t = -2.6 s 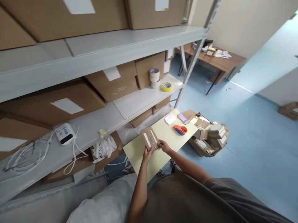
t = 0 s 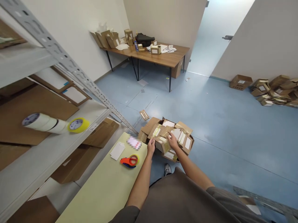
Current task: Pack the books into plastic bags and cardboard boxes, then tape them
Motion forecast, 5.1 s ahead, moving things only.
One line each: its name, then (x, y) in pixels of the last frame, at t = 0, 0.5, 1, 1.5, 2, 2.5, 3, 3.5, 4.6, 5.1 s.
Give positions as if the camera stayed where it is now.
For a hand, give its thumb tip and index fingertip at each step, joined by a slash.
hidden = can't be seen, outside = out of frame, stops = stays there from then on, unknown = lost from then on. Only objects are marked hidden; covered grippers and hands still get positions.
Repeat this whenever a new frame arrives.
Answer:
orange and blue tape dispenser: (129, 162) (129, 162) (128, 164) (137, 158) (131, 162) (94, 178) (71, 198) (70, 185) (58, 154) (62, 154)
left hand: (154, 138)/(154, 137) (121, 159)/(122, 154) (102, 187)/(99, 181) (124, 186)/(123, 181) (117, 189)/(117, 184) (62, 218)/(64, 206) outside outside outside outside
right hand: (167, 136)/(167, 132) (140, 147)/(140, 141) (120, 170)/(120, 162) (134, 170)/(134, 165) (133, 167)/(132, 165) (90, 188)/(91, 189) (61, 220)/(58, 211) (57, 207)/(51, 202) (51, 176)/(39, 172) (69, 213)/(66, 210)

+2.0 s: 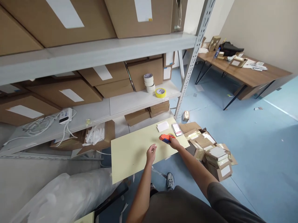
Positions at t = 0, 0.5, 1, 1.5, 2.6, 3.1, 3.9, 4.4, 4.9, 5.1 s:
orange and blue tape dispenser: (166, 139) (152, 128) (141, 127) (142, 121) (144, 100) stops
left hand: (156, 146)/(155, 144) (140, 133)/(141, 128) (119, 128)/(124, 128) (119, 125)/(122, 121) (124, 130)/(121, 124) (120, 156)/(116, 150) outside outside outside outside
right hand: (169, 143)/(168, 141) (154, 130)/(153, 131) (140, 133)/(139, 128) (140, 125)/(139, 121) (141, 108)/(138, 102) (135, 135)/(132, 132) outside outside outside outside

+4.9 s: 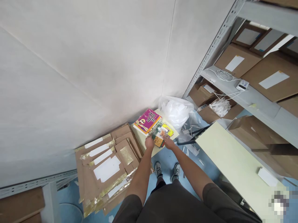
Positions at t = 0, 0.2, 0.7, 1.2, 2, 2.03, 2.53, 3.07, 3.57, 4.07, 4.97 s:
green and orange book: (159, 136) (162, 135) (184, 132) (249, 153) outside outside outside (296, 151) (277, 155) (243, 159) (214, 131)
left hand: (154, 139)/(152, 136) (158, 137)/(157, 136) (180, 138)/(179, 133) (246, 155)/(240, 146) outside outside outside/(290, 143) outside/(290, 144) (272, 152)/(265, 144) (237, 155)/(229, 147) (212, 133)/(208, 129)
right hand: (164, 143)/(162, 137) (166, 141)/(165, 135) (190, 140)/(189, 136) (267, 170)/(264, 163) outside outside outside outside (292, 171)/(284, 168) (251, 170)/(246, 166) (220, 135)/(216, 136)

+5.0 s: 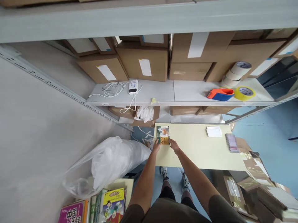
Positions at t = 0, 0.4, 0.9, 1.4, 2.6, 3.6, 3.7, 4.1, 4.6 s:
orange and blue tape dispenser: (221, 95) (221, 95) (221, 95) (221, 95) (210, 137) (224, 152) (226, 154) stops
left hand: (162, 141)/(159, 138) (163, 140)/(161, 135) (191, 126)/(188, 119) (218, 114)/(214, 106) (193, 138)/(192, 130) (210, 153)/(206, 146) (206, 156)/(203, 148) (172, 189)/(168, 178) (148, 202)/(144, 190)
right hand: (167, 139)/(167, 139) (174, 138)/(174, 135) (211, 134)/(209, 129) (224, 107)/(223, 97) (216, 144)/(212, 139) (224, 152)/(222, 145) (222, 151)/(219, 144) (194, 167)/(188, 156) (170, 177)/(166, 165)

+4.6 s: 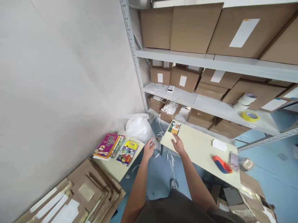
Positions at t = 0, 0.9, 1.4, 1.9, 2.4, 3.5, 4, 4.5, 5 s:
small translucent white plastic bag: hidden hidden hidden (128, 119) (153, 114) (158, 118) (148, 115) (142, 118) (138, 121)
left hand: (156, 143)/(154, 139) (131, 129)/(129, 127) (119, 131)/(121, 130) (125, 129)/(125, 127) unknown
right hand: (172, 140)/(172, 134) (142, 131)/(141, 126) (128, 128)/(130, 127) (128, 124)/(131, 127) (152, 116)/(152, 119) (167, 115)/(166, 117) (146, 115)/(147, 117) unknown

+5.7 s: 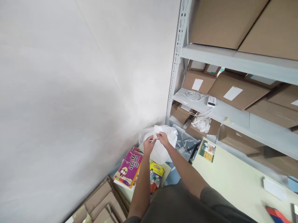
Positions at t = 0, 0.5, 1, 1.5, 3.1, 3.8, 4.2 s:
small translucent white plastic bag: (158, 141) (162, 142) (171, 141) (174, 145) (204, 151) (251, 185) (235, 180)
left hand: (156, 139)/(153, 136) (152, 137)/(152, 137) (159, 139)/(155, 132) (164, 140)/(156, 134) (196, 145)/(193, 145) (238, 172)/(230, 170) (227, 172)/(226, 170)
right hand: (155, 133)/(159, 137) (170, 131)/(173, 134) (194, 137)/(195, 139) (192, 144)/(193, 146) unknown

